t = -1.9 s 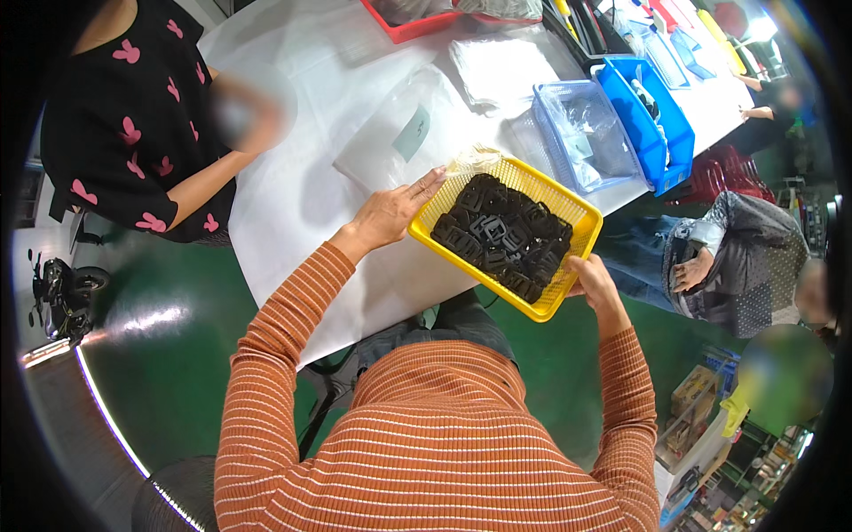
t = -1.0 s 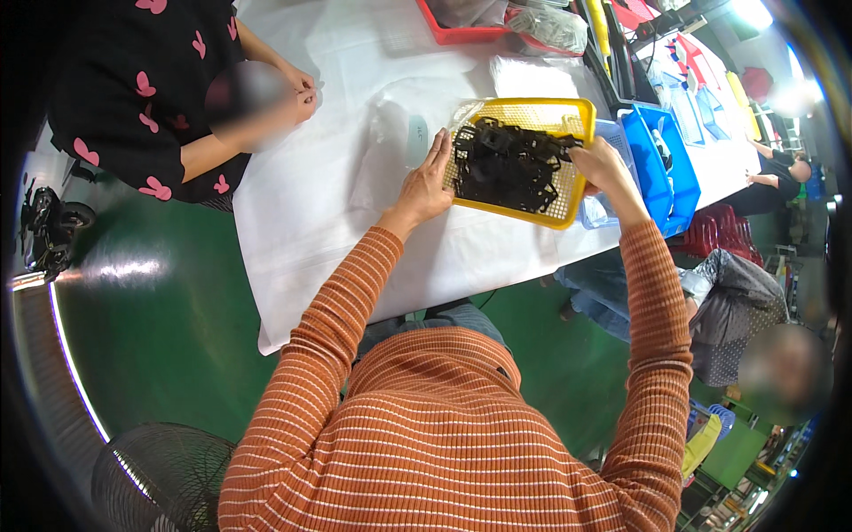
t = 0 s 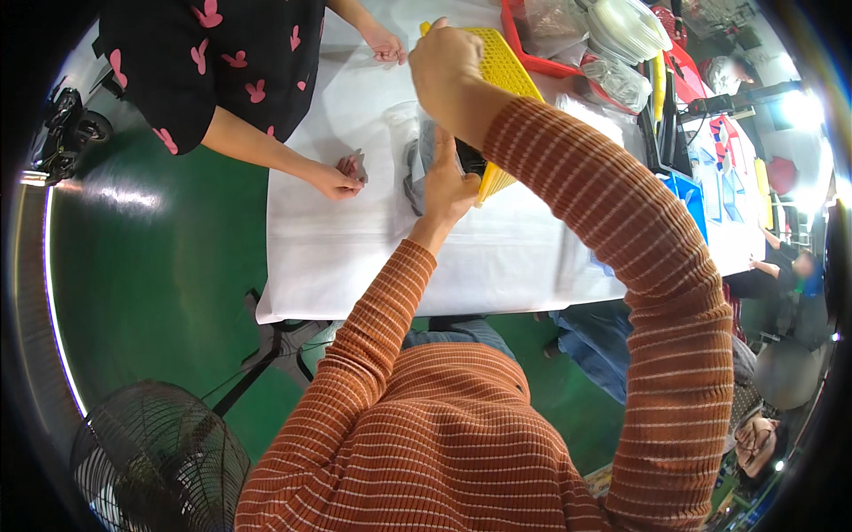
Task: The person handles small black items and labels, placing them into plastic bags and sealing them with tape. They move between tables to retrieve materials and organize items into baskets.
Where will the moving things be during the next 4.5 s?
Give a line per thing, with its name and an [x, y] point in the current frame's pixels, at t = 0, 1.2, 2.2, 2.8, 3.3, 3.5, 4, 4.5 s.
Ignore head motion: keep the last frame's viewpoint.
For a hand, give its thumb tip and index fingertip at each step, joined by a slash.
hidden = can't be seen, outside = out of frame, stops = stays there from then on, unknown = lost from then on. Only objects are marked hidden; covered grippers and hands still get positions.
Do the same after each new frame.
yellow plastic basket: [498, 100] [533, 252] [519, 242] [519, 242] [519, 242] [517, 237] [507, 304] [552, 358]
clear labeled plastic bag: [418, 162] [446, 165] [524, 78] [549, 72] [568, 68] stops
large bunch of black plastic parts: [466, 157] [454, 157] [524, 96] [543, 92] [563, 91] stops
left hand: [475, 175]/[452, 124] [434, 128]/[427, 86] [478, 32]/[475, 38] [514, 17]/[509, 22] [464, 129]/[459, 126] [462, 189]/[457, 191] [474, 283]/[477, 266] [564, 316]/[556, 289]
right hand: [442, 76]/[438, 46] [584, 207]/[575, 175] [600, 77]/[597, 73] [607, 55]/[602, 47] [560, 262]/[597, 253] [521, 283]/[549, 272] [523, 358]/[546, 335] [571, 397]/[587, 377]

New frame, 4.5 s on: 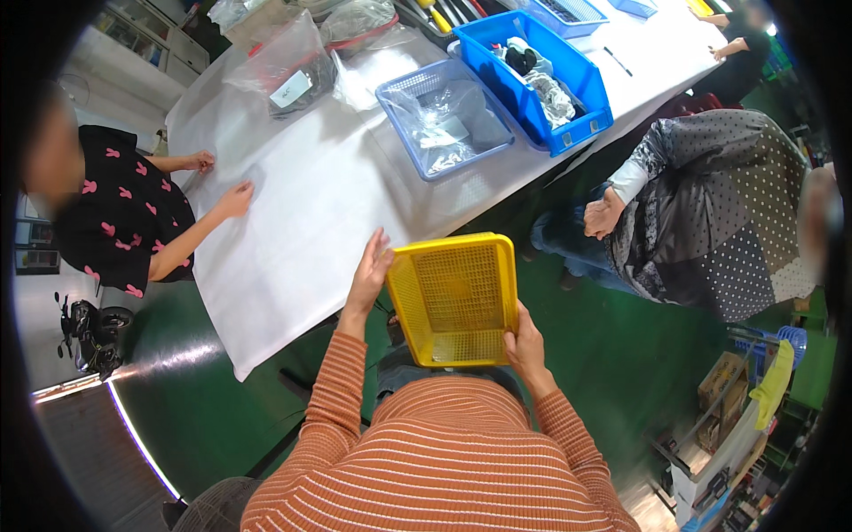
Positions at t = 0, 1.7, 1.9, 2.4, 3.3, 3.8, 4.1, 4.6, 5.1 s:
yellow plastic basket: [453, 301] [433, 158] stops
light blue plastic basket: [443, 118] [443, 118] [306, 189] [313, 192] [355, 15] [227, 65] [185, 106] outside [489, 166]
clear labeled plastic bag: [443, 125] [282, 165] [262, 149] [262, 149] [232, 122] [224, 138] [249, 137] [256, 158] [256, 158]
small bunch of black plastic parts: hidden [271, 219] [300, 204] [308, 207] [348, 48] [250, 75] [251, 131] [262, 152] hidden
left hand: [396, 254]/[385, 233] [316, 220]/[310, 217] [288, 206]/[274, 200] [206, 171]/[196, 170] [220, 131]/[209, 123] [253, 142]/[260, 117] [249, 143]/[256, 118] [332, 120]/[325, 112] [420, 190]/[423, 195]
right hand: [511, 332]/[515, 299] [410, 174]/[429, 144] [335, 160]/[338, 148] [333, 137]/[336, 133] outside [215, 36]/[162, 26] [186, 110]/[135, 120] [444, 7]/outside [512, 199]/[525, 203]

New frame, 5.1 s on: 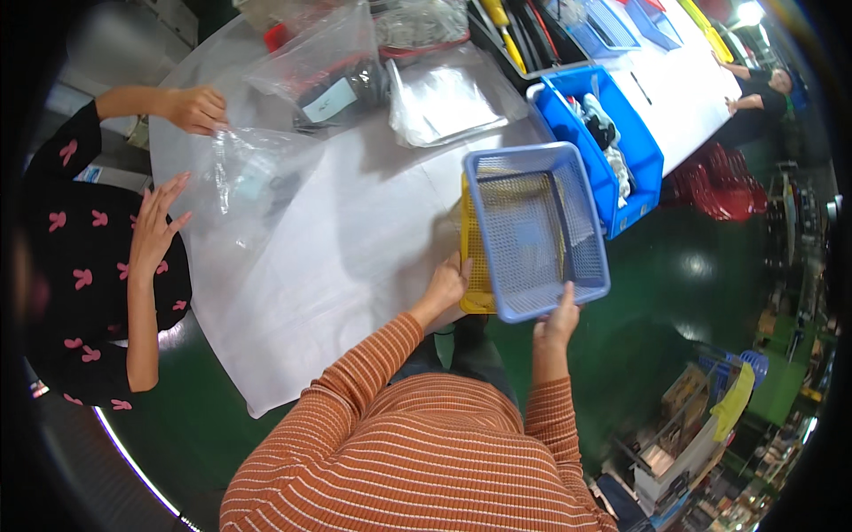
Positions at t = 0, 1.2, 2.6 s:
yellow plastic basket: [499, 239] [675, 332] [709, 144]
light blue plastic basket: [535, 231] [684, 337] [716, 137]
left hand: [468, 257]/[465, 256] [650, 327]/[638, 292] [690, 149]/[673, 137]
right hand: [564, 284]/[570, 282] [668, 355]/[668, 346] [710, 149]/[705, 142]

